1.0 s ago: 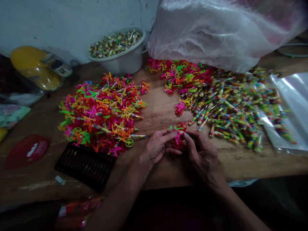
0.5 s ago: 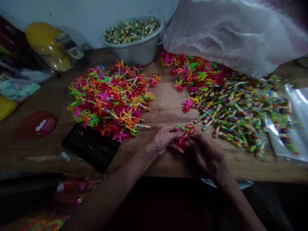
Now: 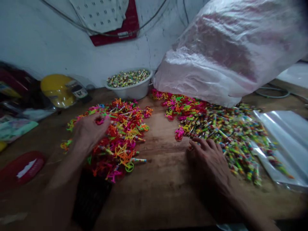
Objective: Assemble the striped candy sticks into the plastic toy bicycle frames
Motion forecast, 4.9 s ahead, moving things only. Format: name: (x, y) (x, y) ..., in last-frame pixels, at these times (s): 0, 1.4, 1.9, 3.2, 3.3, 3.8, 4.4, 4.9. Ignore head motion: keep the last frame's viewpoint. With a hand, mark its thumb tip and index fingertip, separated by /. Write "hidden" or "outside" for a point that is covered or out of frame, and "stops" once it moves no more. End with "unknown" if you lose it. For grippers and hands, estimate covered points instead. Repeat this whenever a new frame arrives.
pink toy bicycle with yellow and red wheels: (180, 133) (179, 152) (180, 157) hidden hidden hidden hidden hidden
yellow toy bicycle with green and red wheels: hidden hidden hidden hidden hidden (170, 130) (185, 147) (181, 153)
striped candy stick: hidden hidden hidden hidden hidden (187, 141) (193, 144) (188, 156)
pink toy bicycle with red and pink wheels: hidden hidden hidden hidden hidden (177, 133) (178, 153) (170, 146)
orange toy bicycle: hidden hidden hidden hidden hidden (182, 149) (186, 181) (186, 181)
right hand: (194, 152)/(188, 144) (188, 155)/(184, 151) (189, 161)/(183, 155) (188, 134)/(185, 134) (188, 134)/(186, 134) (190, 145)/(189, 142) (198, 152)/(194, 145) (194, 161)/(190, 154)

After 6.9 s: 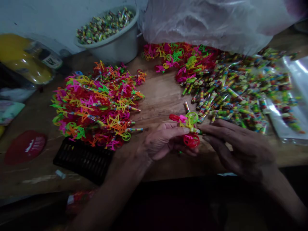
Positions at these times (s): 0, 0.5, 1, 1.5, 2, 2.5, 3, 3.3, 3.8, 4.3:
yellow toy bicycle with green and red wheels: (191, 128) (192, 130) (189, 133) (196, 150) (153, 122) (74, 84) hidden hidden hidden hidden
striped candy stick: (196, 131) (197, 133) (206, 146) (208, 168) (166, 130) hidden hidden hidden hidden hidden
pink toy bicycle with red and pink wheels: (178, 119) (182, 119) (182, 122) (186, 135) (209, 120) (195, 129) (190, 126) (174, 119) (163, 124) (169, 126)
striped candy stick: (187, 107) (187, 107) (187, 107) (187, 107) (187, 107) (187, 107) (187, 107) (187, 107) (186, 108) (185, 124)
left hand: (192, 132)/(196, 136) (195, 132)/(199, 137) (193, 140)/(196, 137) (197, 152)/(201, 154) (151, 122)/(152, 123) unknown
right hand: (207, 139)/(199, 130) (209, 140)/(201, 131) (224, 125)/(214, 125) (193, 136)/(183, 137) (210, 118)/(207, 117) (199, 133)/(196, 129) (197, 130)/(192, 126) (208, 120)/(200, 115) (187, 110)/(190, 112) (191, 123)/(189, 121)

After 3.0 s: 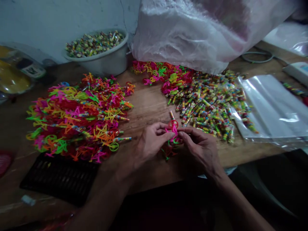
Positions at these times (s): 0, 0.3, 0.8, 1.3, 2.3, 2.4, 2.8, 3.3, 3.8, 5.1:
pink toy bicycle with red and pink wheels: (174, 132) (160, 126) (150, 131) (156, 133) (168, 145) (169, 145) (171, 146) (174, 145) (136, 114) hidden
orange toy bicycle: (170, 150) (170, 150) (170, 150) (170, 150) (170, 150) (170, 150) (170, 150) (170, 150) (170, 150) (161, 130)
striped candy stick: (172, 116) (172, 116) (171, 116) (169, 130) (173, 146) (174, 145) (176, 145) (174, 146) (151, 114) hidden
left hand: (179, 134)/(175, 131) (165, 128)/(164, 131) (153, 132)/(155, 134) (158, 134)/(161, 136) (170, 145)/(176, 149) (171, 146)/(176, 151) (173, 147)/(179, 152) (177, 147)/(179, 149) (137, 118)/(139, 120) (158, 130)/(160, 129)
right hand: (179, 135)/(176, 132) (188, 125)/(182, 122) (172, 118)/(175, 120) (174, 129)/(173, 127) (183, 148)/(178, 142) (183, 147)/(178, 142) (186, 148)/(182, 141) (187, 148)/(178, 143) (179, 138)/(175, 122) (184, 119)/(184, 120)

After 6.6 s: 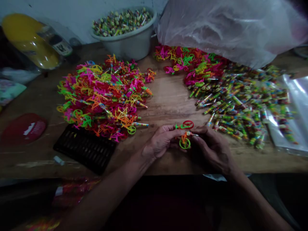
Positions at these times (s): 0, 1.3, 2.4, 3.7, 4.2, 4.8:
pink toy bicycle with red wheels and green handlebar: hidden (177, 53) (186, 113) (194, 135) (192, 134) hidden
striped candy stick: hidden hidden (210, 120) (199, 133) (195, 132) hidden
left hand: (188, 132)/(190, 133) (107, 48)/(96, 14) (188, 110)/(187, 117) (199, 133)/(199, 136) (194, 126)/(189, 131) (98, 57)/(78, 26)
right hand: (194, 138)/(191, 134) (206, 112)/(201, 112) (213, 120)/(213, 123) (205, 137)/(201, 133) (199, 139)/(194, 129) (209, 123)/(201, 122)

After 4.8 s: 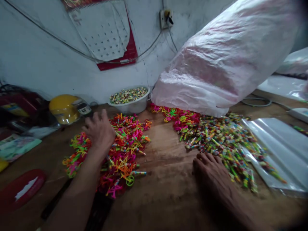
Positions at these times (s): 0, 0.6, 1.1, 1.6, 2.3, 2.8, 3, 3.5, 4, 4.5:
pink toy bicycle with yellow and red wheels: hidden hidden hidden (163, 168) (174, 175) (170, 173) (176, 173) (178, 178) (173, 165) (180, 179)
striped candy stick: hidden hidden (195, 182) (185, 172) (189, 169) (190, 166) (191, 164) (192, 172) (197, 169) (187, 181)
green toy bicycle: hidden hidden (170, 135) (162, 154) (181, 162) (180, 159) stops
left hand: (113, 123)/(106, 110) (174, 119)/(173, 112) (164, 145)/(165, 137) (166, 174)/(168, 167) (184, 180)/(184, 167) (178, 173)/(177, 170) (180, 179)/(180, 181) (180, 176)/(182, 178) (176, 169)/(177, 170) (181, 180)/(185, 183)

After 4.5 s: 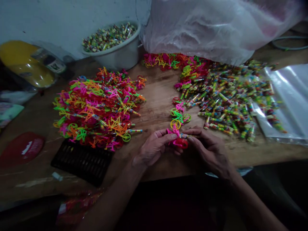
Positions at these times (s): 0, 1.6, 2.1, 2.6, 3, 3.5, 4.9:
green toy bicycle: (179, 116) (179, 116) (185, 116) (162, 106) (177, 133) (184, 134) (82, 92)
striped candy stick: hidden hidden (206, 124) (193, 122) (189, 132) (190, 133) (102, 92)
left hand: (178, 136)/(182, 138) (101, 94)/(86, 78) (184, 115)/(187, 108) (164, 106)/(164, 107) (176, 131)/(180, 132) (183, 132)/(187, 131) (101, 94)/(91, 88)
right hand: (189, 139)/(185, 136) (201, 128)/(196, 125) (212, 129)/(209, 126) (197, 122)/(192, 120) (188, 134)/(182, 130) (194, 136)/(188, 132) (213, 134)/(213, 124)

